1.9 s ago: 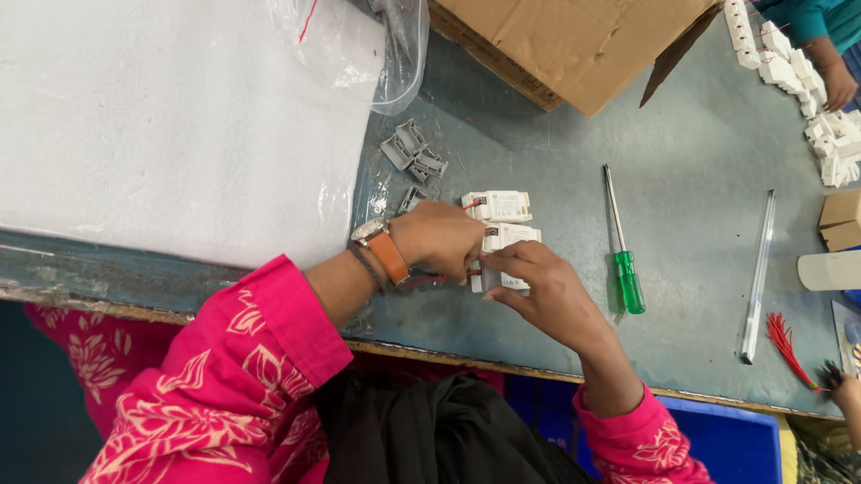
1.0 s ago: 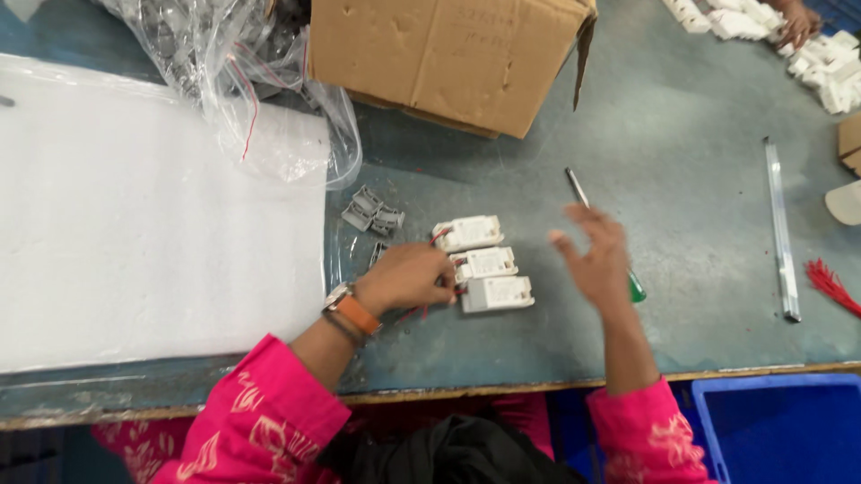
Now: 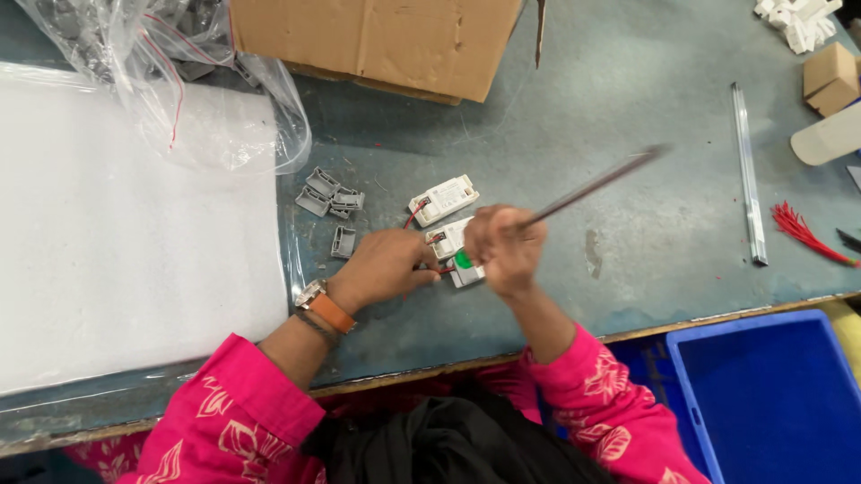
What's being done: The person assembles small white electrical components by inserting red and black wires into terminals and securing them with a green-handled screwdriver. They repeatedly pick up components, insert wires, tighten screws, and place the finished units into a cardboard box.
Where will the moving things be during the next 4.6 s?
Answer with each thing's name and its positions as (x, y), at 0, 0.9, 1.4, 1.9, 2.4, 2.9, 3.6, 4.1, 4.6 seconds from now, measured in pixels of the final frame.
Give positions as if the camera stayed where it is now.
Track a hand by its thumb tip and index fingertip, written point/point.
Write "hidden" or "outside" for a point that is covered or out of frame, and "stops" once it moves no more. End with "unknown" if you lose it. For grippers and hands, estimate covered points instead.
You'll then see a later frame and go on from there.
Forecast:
green-handled screwdriver: (545, 215) (549, 176) (505, 189) (544, 200) (541, 210) stops
white wired driver module: (474, 270) (496, 275) hidden hidden hidden hidden hidden hidden hidden
white wired driver module: (451, 238) (451, 238) (451, 238) (451, 238) (452, 237) (452, 237) (463, 270) (457, 290) (457, 290)
grey plastic terminal cover: hidden hidden hidden hidden hidden hidden hidden (461, 287) (433, 292)
left hand: (434, 280)/(433, 270) (501, 207)/(493, 201) (378, 56)/(362, 66) (351, 205)/(352, 194) (445, 243)/(460, 200) (433, 251)/(414, 240) (438, 257)/(435, 258) (421, 280)/(418, 286) (416, 306)/(411, 303)
right hand: (518, 214)/(494, 234) (533, 193)/(539, 207) (504, 207)/(515, 209) (537, 216)/(552, 198) (434, 256)/(434, 228) (476, 208)/(476, 207) (527, 246)/(526, 221) (457, 301)/(461, 275) (432, 311)/(431, 271)

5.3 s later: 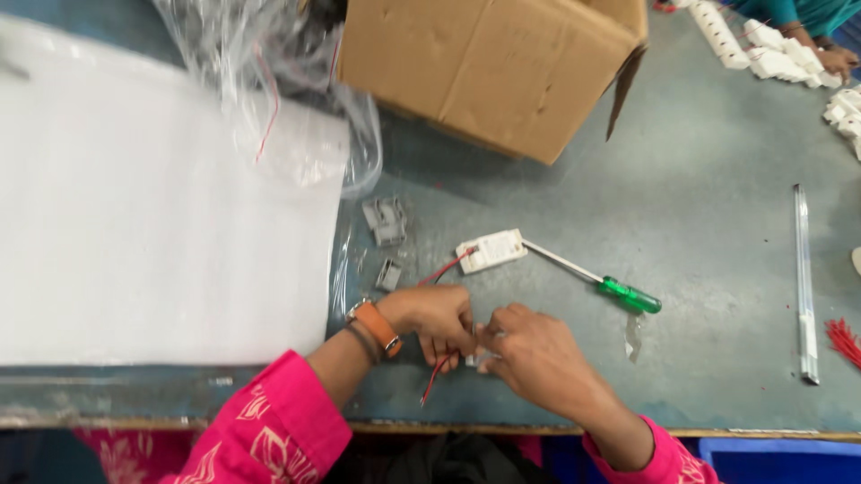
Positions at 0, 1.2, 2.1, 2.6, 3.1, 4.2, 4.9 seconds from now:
green-handled screwdriver: (595, 278) (744, 321) (727, 396) (587, 345) (575, 226) (583, 226) (583, 226)
white wired driver module: (492, 350) (508, 341) (508, 343) (492, 337) (659, 69) hidden hidden
white wired driver module: (491, 250) (491, 250) (491, 250) (491, 250) (491, 250) (491, 250) (475, 319)
grey plastic terminal cover: (482, 347) (486, 335) (488, 340) (480, 336) (632, 54) hidden hidden
grey plastic terminal cover: (389, 276) (389, 276) (389, 276) (389, 276) (389, 276) (444, 284) (468, 320)
left hand: (472, 352)/(463, 356) (465, 345)/(459, 343) (462, 346)/(455, 345) (462, 346)/(453, 348) (606, 45)/(599, 63) (442, 288)/(442, 279) (440, 336)/(439, 332)
right hand: (482, 367)/(477, 333) (779, 359)/(686, 336) (580, 363)/(632, 380) (563, 325)/(541, 361) (576, 258)/(586, 238) (548, 256)/(547, 236) (471, 341)/(463, 298)

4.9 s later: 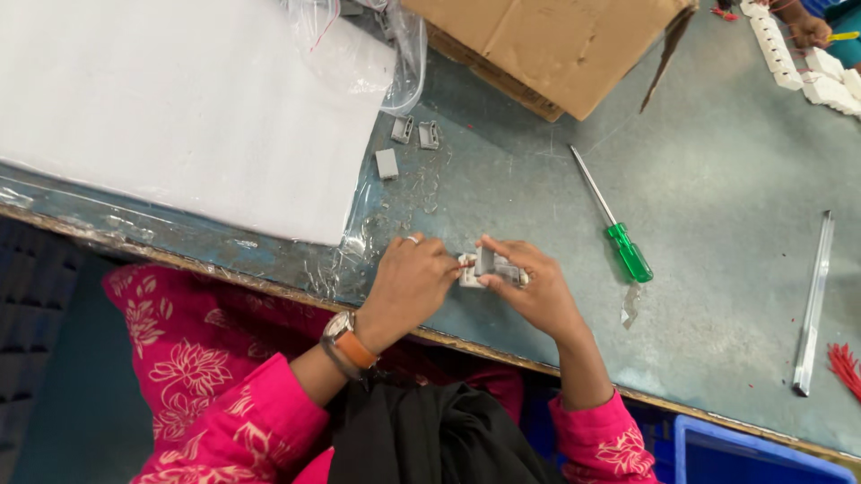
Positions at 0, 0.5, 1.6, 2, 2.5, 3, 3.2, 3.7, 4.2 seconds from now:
green-handled screwdriver: (612, 219) (612, 219) (612, 219) (612, 219) (612, 219) (612, 219) (612, 219) (607, 205) (733, 216)
grey plastic terminal cover: (486, 261) (471, 262) (473, 260) (468, 261) (463, 262) (464, 258) (467, 268) (476, 269) (477, 265)
right hand: (484, 282)/(485, 239) (474, 284)/(471, 243) (476, 281)/(473, 240) (479, 281)/(471, 245) (473, 278)/(462, 247) (474, 280)/(462, 251) (471, 287)/(465, 256) (613, 238)/(634, 226) (723, 228)/(677, 231)

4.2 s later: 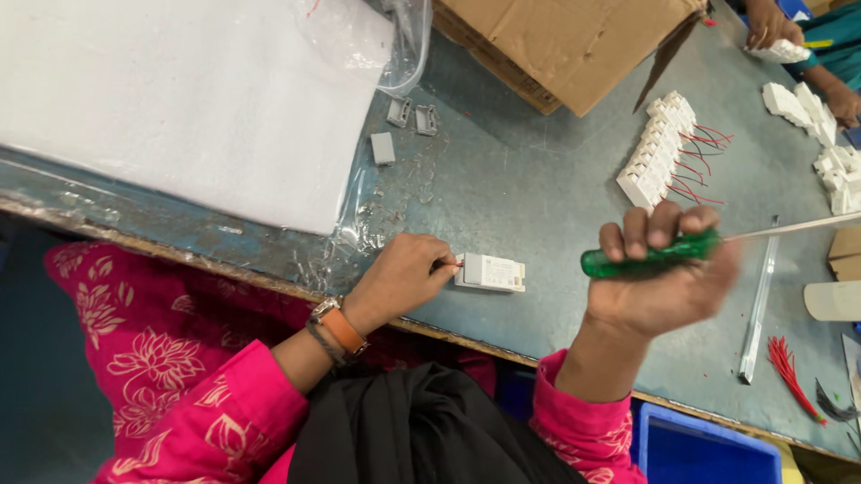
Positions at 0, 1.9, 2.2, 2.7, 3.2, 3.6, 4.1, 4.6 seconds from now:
green-handled screwdriver: (727, 239) (592, 182) (585, 164) (571, 131) stops
row of white wired driver modules: (657, 151) (657, 151) (657, 151) (657, 151) (637, 170) (604, 234) (580, 256) (555, 268)
white wired driver module: hidden hidden hidden hidden hidden hidden (675, 348) (578, 359)
left hand: (453, 266)/(450, 263) (717, 100)/(704, 10) (611, 219)/(615, 186) (646, 242)/(642, 237) (618, 203)/(595, 205) (594, 260)/(560, 244) (569, 151)/(524, 157) (590, 177)/(559, 120)
right hand: (720, 252)/(675, 251) (550, 203)/(578, 183) (531, 202)/(536, 180) (714, 129)/(712, 124) (644, 114)/(650, 113) (634, 189)/(640, 186) (655, 332)/(639, 309) (597, 399)/(545, 331)

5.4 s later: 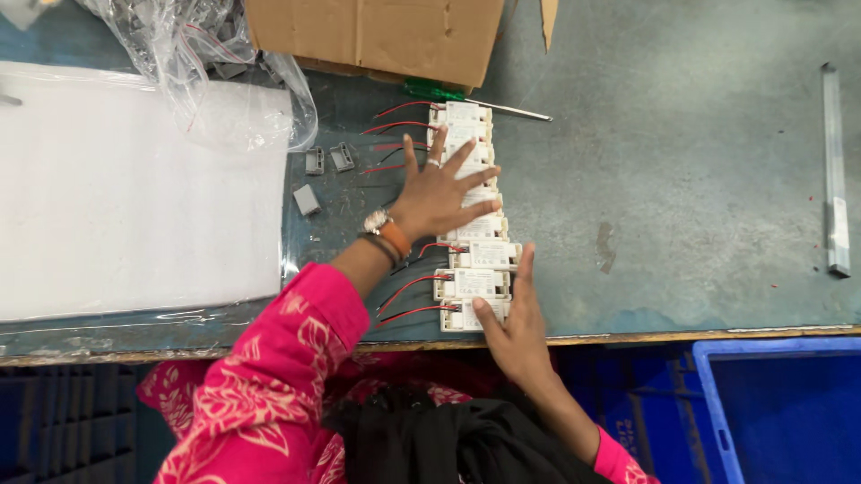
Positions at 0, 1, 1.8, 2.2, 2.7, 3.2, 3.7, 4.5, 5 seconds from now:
grey plastic terminal cover: (307, 200) (307, 200) (312, 212) (428, 342) (483, 443) (550, 269) (535, 271) (428, 301) (432, 306)
row of white wired driver modules: (472, 218) (462, 202) stops
white wired driver module: (475, 315) (450, 304) (450, 304) (450, 304) (450, 304) (450, 304) (450, 304) (426, 301) (433, 303)
left hand: (497, 207)/(495, 169) (338, 242)/(329, 193) (322, 233)/(310, 185) (409, 378)/(422, 319) (440, 443)/(453, 425) (441, 312)/(443, 294) (410, 316)/(421, 300) (407, 312)/(410, 309) (404, 315)/(408, 309)
right hand: (484, 296)/(533, 249) (557, 263)/(594, 230) (584, 273)/(589, 254) (478, 334)/(455, 315) (503, 412)/(480, 383) (561, 276)/(570, 255) (535, 281)/(545, 254) (444, 320)/(428, 282) (442, 323)/(433, 297)

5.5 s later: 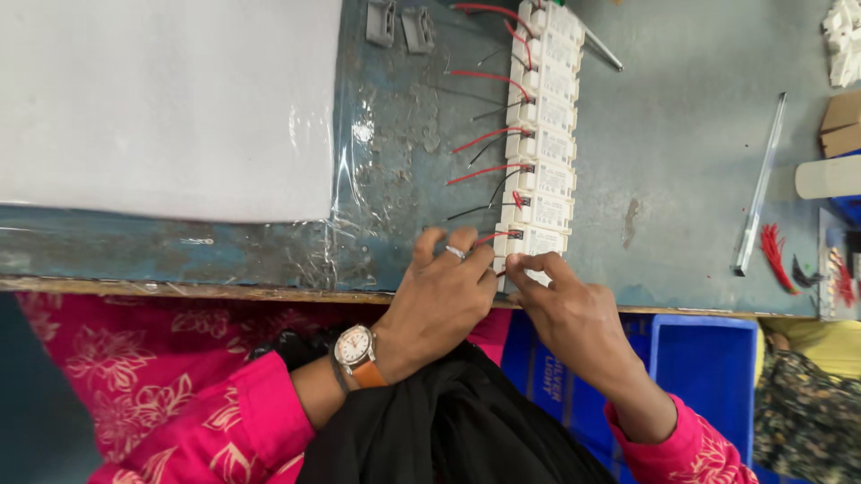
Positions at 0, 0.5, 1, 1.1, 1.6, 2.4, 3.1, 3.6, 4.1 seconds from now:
green-handled screwdriver: (587, 31) (587, 31) (593, 62) (624, 83) (717, 203) (794, 300) (763, 296) (764, 198) (713, 184)
grey plastic terminal cover: (511, 280) (522, 284) (513, 313) (508, 312) (525, 257) (542, 269) (531, 263) hidden hidden
white wired driver module: (533, 280) (539, 288) (532, 321) (529, 324) (543, 279) (564, 273) (548, 266) (585, 301) hidden
left hand: (481, 287)/(482, 280) (486, 293)/(474, 296) (486, 297)/(475, 296) (486, 297)/(474, 294) (502, 252)/(489, 259) (513, 272)/(501, 267) (497, 271)/(488, 262) (592, 259)/(589, 253) (509, 5)/outside
right hand: (519, 295)/(510, 260) (615, 145)/(619, 144) (649, 138)/(652, 138) (695, 150)/(688, 154) (807, 145)/(789, 141) (799, 301)/(741, 299) (664, 289)/(642, 300) (754, 177)/(707, 204) (718, 160)/(687, 167)

